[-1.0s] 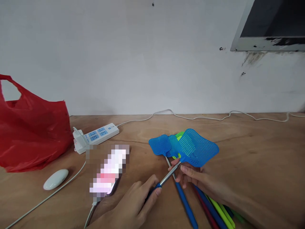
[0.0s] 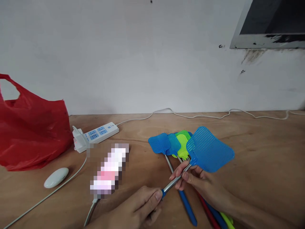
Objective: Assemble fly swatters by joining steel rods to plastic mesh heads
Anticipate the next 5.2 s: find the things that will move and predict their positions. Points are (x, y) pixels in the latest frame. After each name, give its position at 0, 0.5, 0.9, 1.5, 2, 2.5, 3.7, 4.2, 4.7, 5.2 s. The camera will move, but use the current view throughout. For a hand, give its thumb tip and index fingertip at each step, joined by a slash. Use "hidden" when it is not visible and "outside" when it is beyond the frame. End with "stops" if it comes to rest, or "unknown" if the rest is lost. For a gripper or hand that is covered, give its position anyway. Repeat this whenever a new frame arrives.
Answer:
blue mesh swatter head: (210, 150) (183, 125) (171, 139) (157, 171) (157, 171) (154, 170) (149, 165) (158, 184) (163, 168) (148, 162)
steel telescopic rod: (176, 179) (205, 178) (210, 184) (215, 200) (183, 185) (183, 181) (196, 166) (216, 192) (211, 186) (198, 172)
blue handle grip: (161, 195) (140, 178) (132, 169) (124, 170) stops
left hand: (162, 192)/(153, 214) (145, 174)/(140, 182) (133, 165)/(135, 159) (137, 169)/(147, 155) (143, 166)/(141, 175) (143, 160)/(141, 171) (139, 153)/(136, 162) (149, 162)/(148, 167) (155, 184)/(163, 171) (148, 172)/(148, 166)
right hand: (183, 166)/(181, 172) (189, 147)/(186, 155) (186, 155)/(188, 166) (183, 181)/(197, 196) (178, 187)/(197, 198) (177, 183)/(189, 200) (186, 161)/(187, 167) (185, 179)/(172, 179) (182, 178)/(173, 166) (181, 172)/(175, 171)

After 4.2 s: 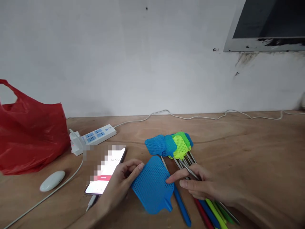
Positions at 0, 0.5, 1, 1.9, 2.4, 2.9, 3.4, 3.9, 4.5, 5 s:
blue mesh swatter head: (153, 185) (158, 169) (144, 164) (136, 158) stops
steel telescopic rod: (210, 191) (205, 186) (193, 173) (208, 183) (203, 183) (185, 181) (151, 182) (142, 183) (162, 189) (164, 190)
left hand: (145, 163)/(144, 168) (151, 185)/(159, 172) (144, 173)/(144, 168) (145, 176)/(147, 164) (145, 176)/(142, 165) (137, 172)/(136, 176) (139, 172)/(140, 176) (145, 184)/(148, 189) (146, 189)/(160, 177) (153, 207)/(170, 186)
right hand: (179, 179)/(167, 180) (176, 178)/(168, 167) (176, 172)/(171, 172) (183, 152)/(182, 172) (184, 151)/(182, 168) (179, 163)/(174, 152) (176, 175)/(170, 155) (177, 171)/(171, 172) (176, 176)/(168, 177) (175, 179)/(164, 177)

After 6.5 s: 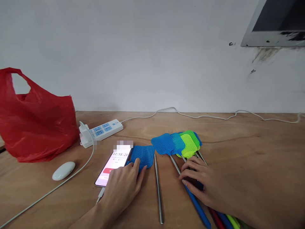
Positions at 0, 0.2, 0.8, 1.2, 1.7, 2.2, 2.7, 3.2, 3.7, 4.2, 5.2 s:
steel telescopic rod: (159, 188) (159, 188) (160, 188) (151, 195) (152, 200) (152, 200) (152, 200) (153, 197) stops
blue mesh swatter head: (163, 144) (163, 144) (163, 144) (163, 144) (163, 144) (163, 144) (163, 144) (163, 144) (163, 144) (164, 143) (169, 143)
steel telescopic rod: (176, 166) (176, 166) (176, 166) (176, 166) (176, 166) (176, 166) (176, 166) (176, 166) (176, 166) (180, 165) (206, 177)
blue handle grip: (198, 207) (198, 207) (198, 207) (198, 207) (198, 207) (198, 207) (198, 207) (198, 207) (198, 207) (209, 212) hidden
left hand: (142, 167)/(135, 172) (140, 165)/(134, 171) (157, 187)/(157, 190) (157, 179)/(156, 161) (156, 184)/(157, 167) (155, 182)/(156, 172) (156, 178)/(156, 168) (156, 179)/(155, 177) (154, 176)/(158, 169) (150, 175)/(156, 162) (149, 163)/(149, 145)
right hand: (185, 179)/(181, 183) (185, 180)/(180, 184) (185, 177)/(183, 181) (183, 173)/(183, 178) (183, 174)/(183, 178) (183, 173)/(182, 178) (184, 173)/(183, 178) (183, 173)/(183, 178) (182, 174)/(184, 177) (188, 175)/(184, 174) (189, 163)/(193, 179)

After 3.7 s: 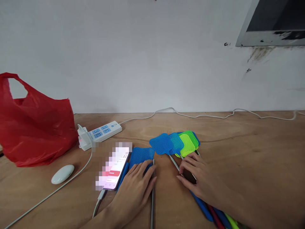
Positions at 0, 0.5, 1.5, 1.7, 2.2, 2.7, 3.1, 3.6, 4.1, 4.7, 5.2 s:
blue mesh swatter head: (161, 144) (162, 144) (167, 143) (167, 148) (161, 162) (144, 147) (157, 161) (161, 172) (156, 157) (144, 155) (147, 157)
steel telescopic rod: (175, 164) (177, 165) (199, 176) (203, 182) (198, 189) (189, 182) (196, 166) (198, 174) (193, 172) (196, 169) (197, 169)
blue handle grip: (203, 207) (206, 210) (236, 210) (239, 213) (237, 215) (229, 210) (224, 206) (222, 215) (217, 214) (214, 211) (215, 211)
left hand: (153, 177)/(157, 169) (150, 176)/(155, 163) (148, 164)/(147, 146) (149, 159)/(149, 142) (152, 161)/(144, 176) (140, 148)/(136, 161) (149, 157)/(143, 170) (152, 160)/(142, 173) (151, 161)/(151, 160) (138, 154)/(139, 152) (147, 164)/(144, 155)
right hand: (181, 174)/(182, 177) (187, 174)/(183, 174) (187, 163)/(191, 178) (185, 168)/(189, 180) (182, 178)/(191, 194) (178, 175)/(193, 191) (186, 161)/(182, 163) (187, 170)/(177, 170) (189, 169)/(177, 159) (189, 164)/(178, 160) (188, 165)/(179, 162)

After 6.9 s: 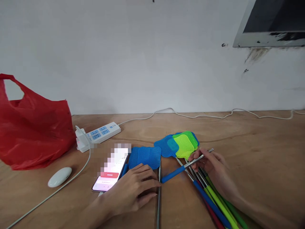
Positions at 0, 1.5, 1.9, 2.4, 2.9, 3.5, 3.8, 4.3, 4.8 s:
steel telescopic rod: (199, 158) (212, 159) (207, 154) (189, 164) (182, 166) (179, 168) (190, 145) (186, 155) (175, 172)
blue handle grip: (173, 174) (187, 154) (177, 161) (157, 178) (154, 176) (151, 181) (126, 181) (128, 177) (128, 167)
left hand: (156, 194)/(163, 191) (154, 181)/(157, 183) (153, 182)/(156, 184) (155, 186)/(160, 179) (152, 181)/(154, 177) (149, 183)/(148, 192) (136, 177)/(132, 182) (131, 173)/(124, 181) (160, 182)/(160, 173)
right hand: (199, 149)/(197, 159) (210, 157)/(204, 168) (212, 146)/(205, 156) (193, 155)/(186, 162) (185, 165)/(185, 165) (187, 168)/(185, 166) (200, 147)/(199, 146) (196, 153)/(194, 152) (187, 168)/(181, 165)

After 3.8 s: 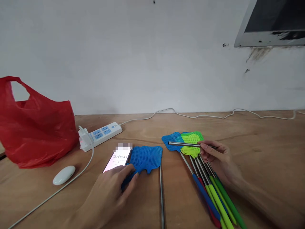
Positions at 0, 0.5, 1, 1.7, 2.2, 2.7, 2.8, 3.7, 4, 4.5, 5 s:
steel telescopic rod: (191, 145) (186, 154) (175, 171) (169, 173) (171, 173) (167, 174) (168, 172) (188, 191) (162, 198) stops
blue handle grip: (128, 179) (130, 176) (130, 165) stops
left hand: (137, 175)/(134, 181) (132, 171)/(126, 180) (161, 181)/(161, 172) (159, 178)/(151, 186) (143, 182)/(139, 188) (140, 180)/(136, 187) (148, 180)/(143, 187) (158, 174)/(151, 184) (158, 178)/(150, 187) (157, 180)/(151, 187) (154, 193)/(164, 187)
right hand: (201, 147)/(200, 146) (197, 152)/(195, 151) (187, 167)/(181, 164) (183, 173)/(186, 181) (204, 167)/(200, 172) (203, 167)/(201, 175) (198, 170)/(196, 178) (179, 154)/(179, 160) (178, 165)/(173, 157) (187, 165)/(184, 157) (192, 166)/(183, 152)

